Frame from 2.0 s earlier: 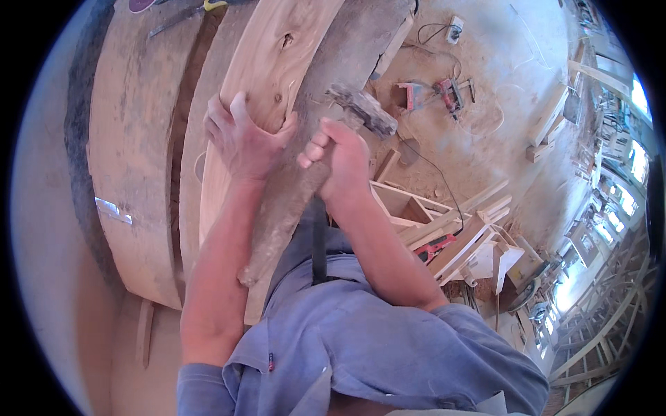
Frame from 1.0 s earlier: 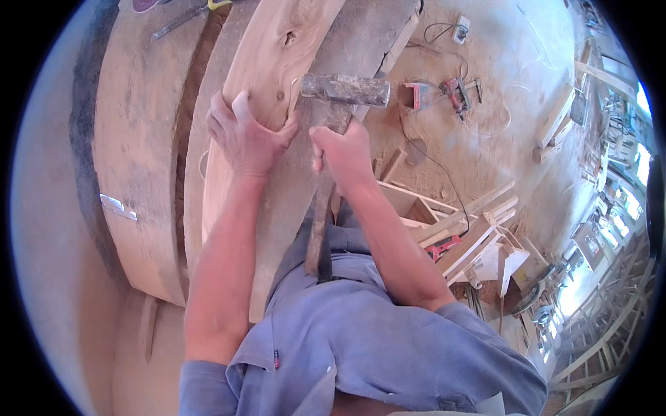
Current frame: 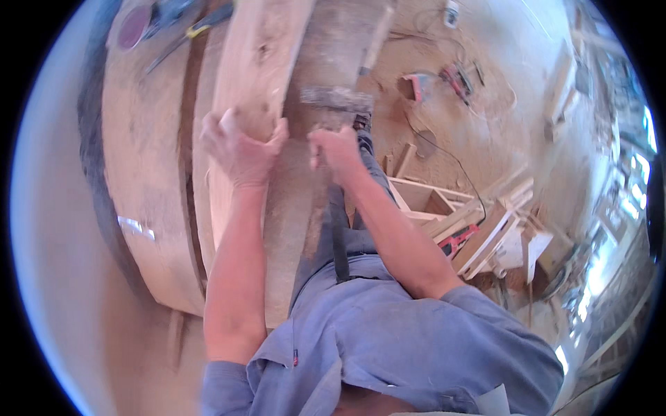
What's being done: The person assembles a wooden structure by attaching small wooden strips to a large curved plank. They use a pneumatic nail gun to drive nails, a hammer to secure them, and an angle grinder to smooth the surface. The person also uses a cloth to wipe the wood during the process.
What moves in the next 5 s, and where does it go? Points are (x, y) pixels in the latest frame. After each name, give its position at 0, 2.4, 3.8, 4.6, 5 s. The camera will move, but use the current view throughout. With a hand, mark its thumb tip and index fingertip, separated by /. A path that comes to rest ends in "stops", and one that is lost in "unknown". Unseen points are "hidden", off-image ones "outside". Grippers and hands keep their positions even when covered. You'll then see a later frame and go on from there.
wooden-handled hammer: (331, 123) (311, 140) stops
red pneumatic nail gun: hidden hidden (350, 95) (362, 103) (355, 109)
left hand: (277, 125)/(233, 110) (253, 129)/(179, 134) (277, 120)/(222, 104) stops
right hand: (310, 137)/(310, 140) (437, 98)/(438, 97) (364, 132)/(363, 124) (371, 137)/(371, 134) (363, 138)/(356, 128)

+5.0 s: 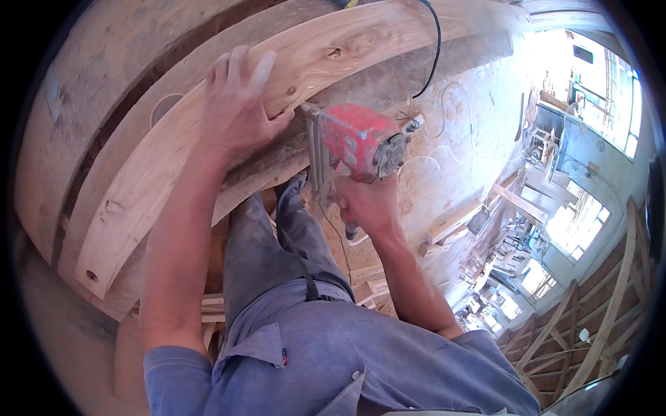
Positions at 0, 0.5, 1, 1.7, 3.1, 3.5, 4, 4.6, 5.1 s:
red pneumatic nail gun: (352, 152) (349, 147) (383, 175) (399, 183) (298, 180) (299, 188) (287, 164) (339, 181) (381, 192)
small strip of nails: hidden hidden hidden hidden (93, 37) (93, 39) (111, 43) (299, 130) (364, 163)
left hand: (283, 108)/(272, 52) (282, 109)/(271, 53) (282, 108)/(273, 53) (338, 230)/(345, 226) (61, 119)/(57, 115) (93, 45)/(92, 37) (127, 44)/(128, 45) (289, 141)/(291, 122) (346, 166)/(352, 150)
right hand: (340, 178)/(339, 166) (343, 175)/(341, 166) (369, 200)/(371, 181) (393, 195)/(380, 174) (288, 209)/(292, 191) (281, 218)/(292, 200) (265, 196)/(272, 202) (309, 205)/(318, 206) (362, 213)/(367, 210)

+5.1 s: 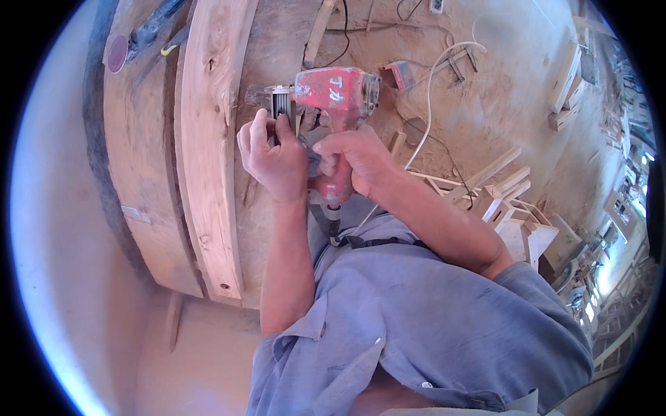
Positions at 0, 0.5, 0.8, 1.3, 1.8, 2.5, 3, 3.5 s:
red pneumatic nail gun: (329, 112) (350, 106) (375, 104) (361, 100) (355, 101) (291, 105) (276, 110) (280, 112)
small strip of nails: (275, 112) (305, 94) hidden hidden hidden hidden hidden hidden
left hand: (280, 120)/(266, 109) (302, 102)/(282, 95) (275, 184)/(266, 176) (246, 141)/(260, 119) (247, 188)/(265, 159) (232, 117)/(190, 117) stops
right hand: (320, 146)/(326, 139) (340, 138)/(349, 136) (377, 114)/(381, 113) (368, 124)/(376, 132) (359, 124)/(358, 123) (304, 137)/(313, 140) (287, 139)/(290, 135) (288, 141)/(291, 139)

